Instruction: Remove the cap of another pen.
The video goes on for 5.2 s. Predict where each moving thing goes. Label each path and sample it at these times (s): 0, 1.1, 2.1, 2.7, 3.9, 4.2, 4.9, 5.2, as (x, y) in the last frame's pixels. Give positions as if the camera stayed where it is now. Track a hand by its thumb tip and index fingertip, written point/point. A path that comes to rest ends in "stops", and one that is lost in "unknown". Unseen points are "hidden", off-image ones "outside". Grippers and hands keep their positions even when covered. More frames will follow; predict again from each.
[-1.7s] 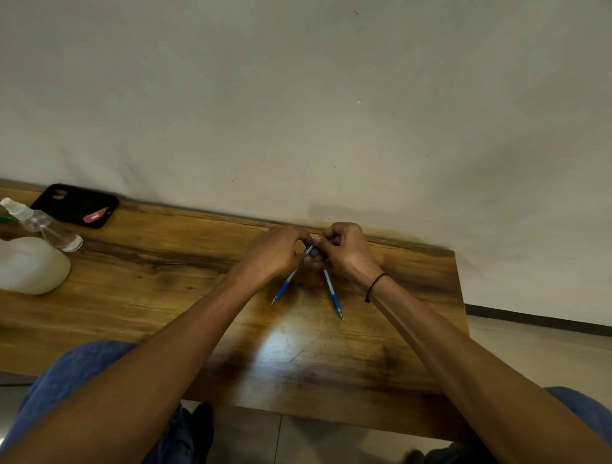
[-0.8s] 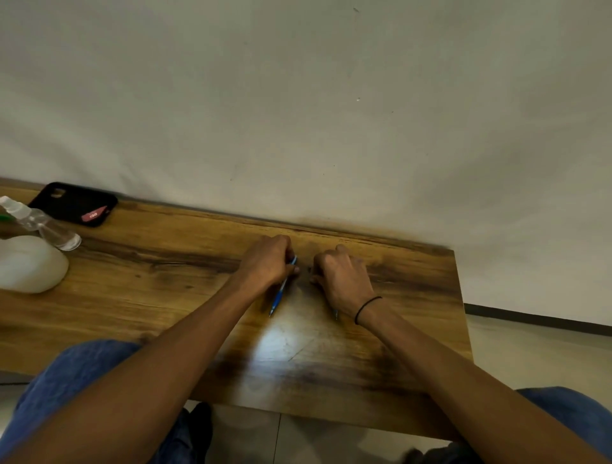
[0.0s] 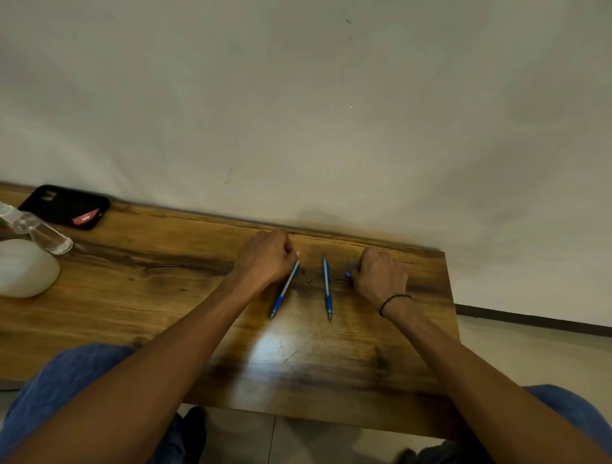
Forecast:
clear lead refill tube: hidden (308, 218) (307, 221) (310, 221) (312, 222) (310, 221) (335, 202) (333, 203)
small blue tube cap: (348, 276) (333, 276) stops
left hand: (298, 249)/(289, 248) (230, 192)/(293, 184) (240, 191)/(308, 183) (239, 190)/(307, 181) (237, 188)/(307, 179) (237, 187)/(307, 175) (313, 210)/(313, 194) (313, 206)/(315, 196)
right hand: (351, 260)/(363, 265) (318, 223)/(312, 204) (326, 216)/(310, 203) (326, 215)/(310, 206) (330, 215)/(313, 203) (330, 214)/(315, 206) (353, 202)/(339, 194) (351, 202)/(337, 195)

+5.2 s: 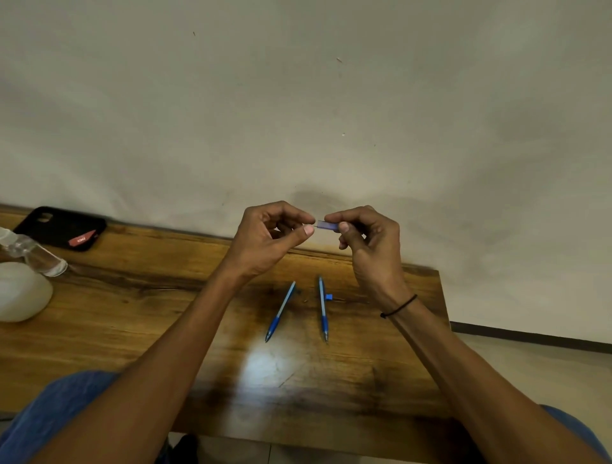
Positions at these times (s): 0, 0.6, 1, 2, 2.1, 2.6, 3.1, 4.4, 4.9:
clear lead refill tube: (328, 226) (329, 225) (338, 223) (308, 252) (309, 254) (309, 256) (310, 253) hidden hidden
small blue tube cap: (329, 297) (329, 297) (329, 297) (329, 297) (329, 297) (327, 298) (332, 236) (320, 250) (321, 249)
thin pencil lead: (314, 226) (315, 224) (305, 208) (309, 206) (312, 211) (313, 215) (312, 217) (317, 221) (317, 221)
left hand: (308, 229)/(311, 219) (305, 222)/(309, 219) (284, 205)/(288, 208) (292, 213)/(297, 216) (294, 215)/(299, 219) (297, 219)/(301, 222) (293, 221)/(297, 223) (297, 224)/(301, 224) (300, 224)/(303, 226)
right hand: (345, 225)/(331, 218) (344, 225)/(331, 215) (349, 225)/(339, 215) (334, 258)/(331, 250) (337, 280)/(330, 272) (326, 297)/(331, 290) (338, 236)/(336, 231) (323, 249)/(324, 242) (325, 248)/(328, 240)

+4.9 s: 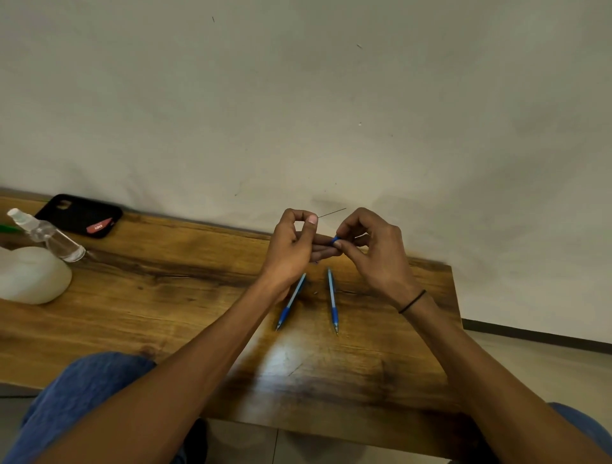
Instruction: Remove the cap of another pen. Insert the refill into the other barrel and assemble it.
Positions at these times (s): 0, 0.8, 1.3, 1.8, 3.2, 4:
clear lead refill tube: hidden (324, 249) (323, 247) (326, 248) (355, 286) (355, 286)
small blue tube cap: (335, 240) (330, 235) (324, 229) (326, 231) (352, 271) (352, 271)
thin pencil lead: (331, 212) (322, 204) (313, 199) (316, 200) (330, 219) (342, 228)
left hand: (314, 215)/(316, 217) (303, 210)/(309, 212) (299, 210)/(303, 211) (303, 212)/(307, 213) (315, 226)/(319, 228) (313, 238)/(309, 242)
right hand: (338, 240)/(341, 232) (345, 244)/(329, 224) (316, 267)/(321, 215) (322, 266)/(325, 221) (349, 246)/(353, 238) (350, 227)/(349, 228)

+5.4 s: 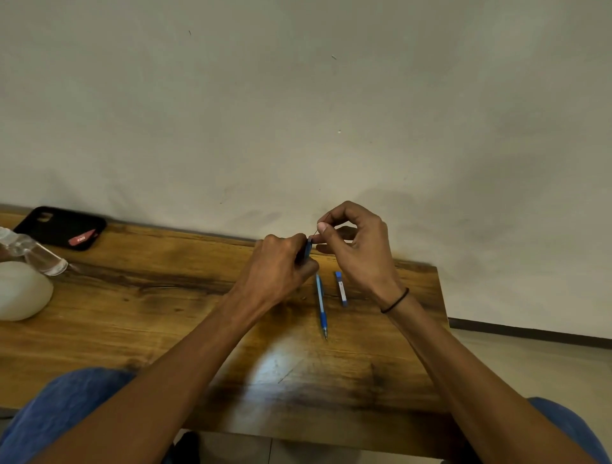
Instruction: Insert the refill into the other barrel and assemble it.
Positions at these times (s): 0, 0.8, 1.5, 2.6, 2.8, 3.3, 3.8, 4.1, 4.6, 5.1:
blue mechanical pencil: (305, 253) (304, 255) (291, 247) (294, 251) (297, 254) (298, 255) (300, 260) (304, 255) stops
tiny pencil eraser plug: hidden hidden hidden (311, 237) (307, 240) (309, 239) (312, 248) (314, 248) (318, 250) (317, 245)
left hand: (311, 254)/(304, 248) (310, 254)/(305, 249) (298, 251)/(289, 249) (302, 255)/(295, 246) (304, 256)/(298, 249) (306, 253)/(301, 243) (302, 257)/(301, 251) (302, 257)/(304, 246) (304, 254)/(309, 235) (304, 254)/(307, 240)
right hand: (323, 224)/(324, 226) (318, 235)/(315, 230) (302, 290)/(309, 289) (315, 238)/(316, 230) (309, 237)/(322, 210) (311, 236)/(322, 212) (314, 245)/(325, 223) (317, 247)/(329, 226) (321, 248)/(324, 228) (321, 244)/(326, 223)

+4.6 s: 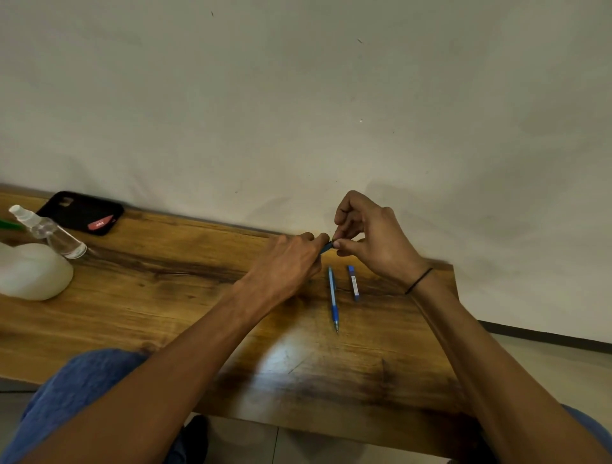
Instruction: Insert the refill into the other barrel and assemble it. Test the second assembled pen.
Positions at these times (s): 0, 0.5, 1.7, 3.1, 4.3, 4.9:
blue mechanical pencil: (323, 250) (324, 246) (307, 234) (319, 238) (410, 180) (412, 184)
left hand: (319, 247)/(324, 228) (319, 246)/(322, 233) (310, 235)/(312, 231) (319, 237)/(322, 221) (293, 184)/(307, 201) (293, 184)/(308, 200)
right hand: (337, 241)/(342, 221) (337, 237)/(343, 216) (318, 279)/(312, 280) (337, 221)/(342, 208) (455, 128)/(425, 171) (455, 125)/(440, 172)

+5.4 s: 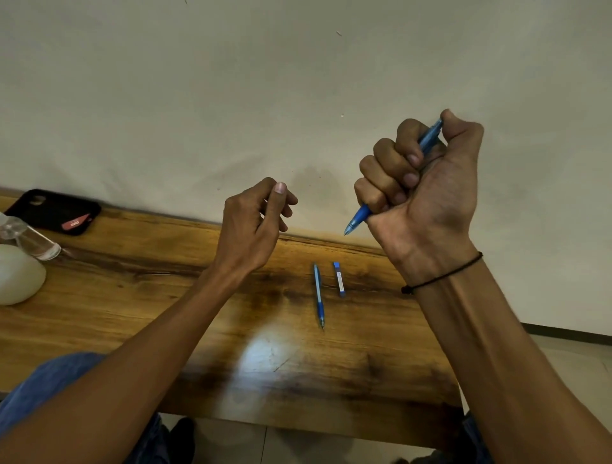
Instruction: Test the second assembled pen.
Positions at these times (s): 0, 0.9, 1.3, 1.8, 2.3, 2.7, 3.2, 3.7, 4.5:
blue mechanical pencil: (394, 176) (388, 182) (390, 182) (392, 181) (393, 180) (383, 187) (382, 189) (376, 188) (389, 190)
left hand: (276, 182)/(290, 198) (284, 181)/(294, 197) (286, 182)/(297, 198) (287, 183)/(297, 197) (287, 182)/(297, 198) (289, 182)/(298, 197) (293, 183)/(301, 197) stops
right hand: (435, 119)/(418, 165) (426, 119)/(409, 169) (428, 120)/(412, 169) (429, 118)/(412, 168) (430, 118)/(413, 168) (408, 120)/(397, 170) (403, 124)/(396, 171) (402, 114)/(380, 156) (409, 130)/(401, 162)

